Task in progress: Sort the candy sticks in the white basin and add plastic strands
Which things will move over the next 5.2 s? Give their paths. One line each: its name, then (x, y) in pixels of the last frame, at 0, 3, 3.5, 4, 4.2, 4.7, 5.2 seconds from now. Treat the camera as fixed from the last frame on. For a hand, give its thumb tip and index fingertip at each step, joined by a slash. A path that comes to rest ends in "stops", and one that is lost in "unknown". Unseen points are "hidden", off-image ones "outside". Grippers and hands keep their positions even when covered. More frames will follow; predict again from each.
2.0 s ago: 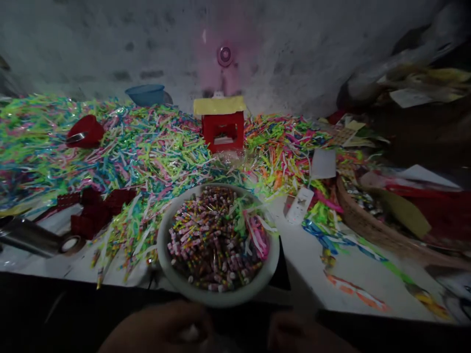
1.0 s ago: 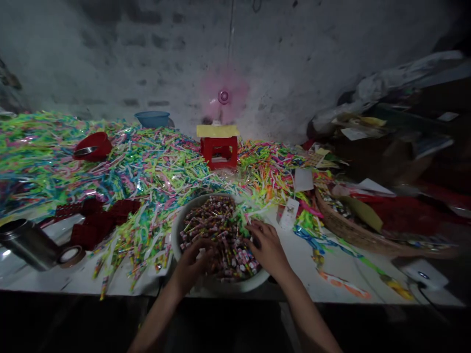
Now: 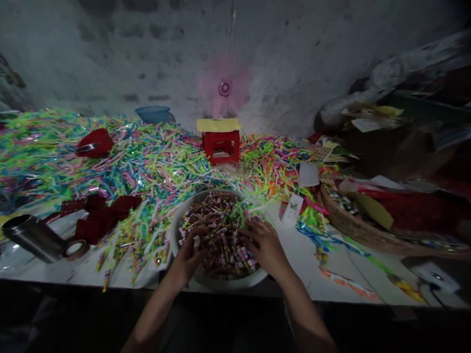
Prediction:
white basin of candy sticks: (220, 238) (214, 233) (213, 233) (235, 245) (230, 241) (229, 239) (225, 241)
left hand: (208, 250)/(208, 232) (207, 257)/(209, 238) (204, 256)/(208, 240) (205, 250)/(209, 246) (197, 243)/(200, 241) (190, 242)/(186, 227) (198, 226)/(206, 234)

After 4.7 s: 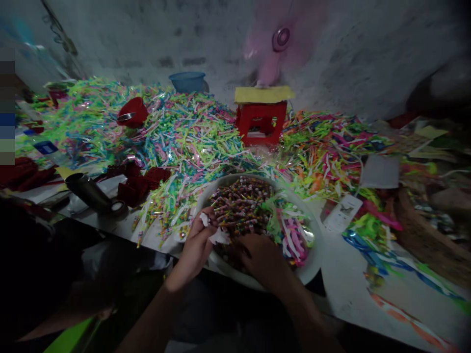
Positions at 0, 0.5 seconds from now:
left hand: (216, 227)/(213, 210) (227, 213)/(233, 221)
right hand: (239, 249)/(237, 247) (322, 256)/(308, 247)

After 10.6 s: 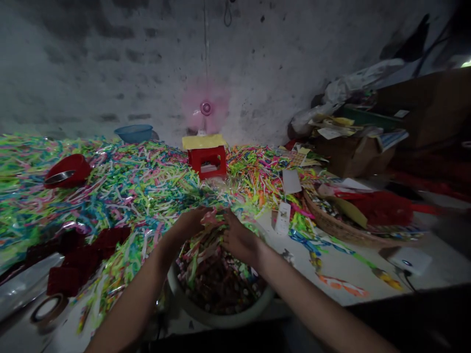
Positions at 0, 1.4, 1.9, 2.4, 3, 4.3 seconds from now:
white basin of candy sticks: (221, 270) hidden hidden (222, 277) (224, 253) (224, 253)
bunch of colorful plastic strands: (208, 233) (215, 241) stops
bunch of green, blue and pink plastic strands: (144, 240) (144, 240) (144, 240) (144, 240) (144, 240) (143, 253)
right hand: (227, 209)/(209, 217) (284, 273)/(284, 264) (270, 276)/(284, 269) (271, 273)/(284, 270) (240, 201)/(236, 201) (172, 230)/(169, 218)

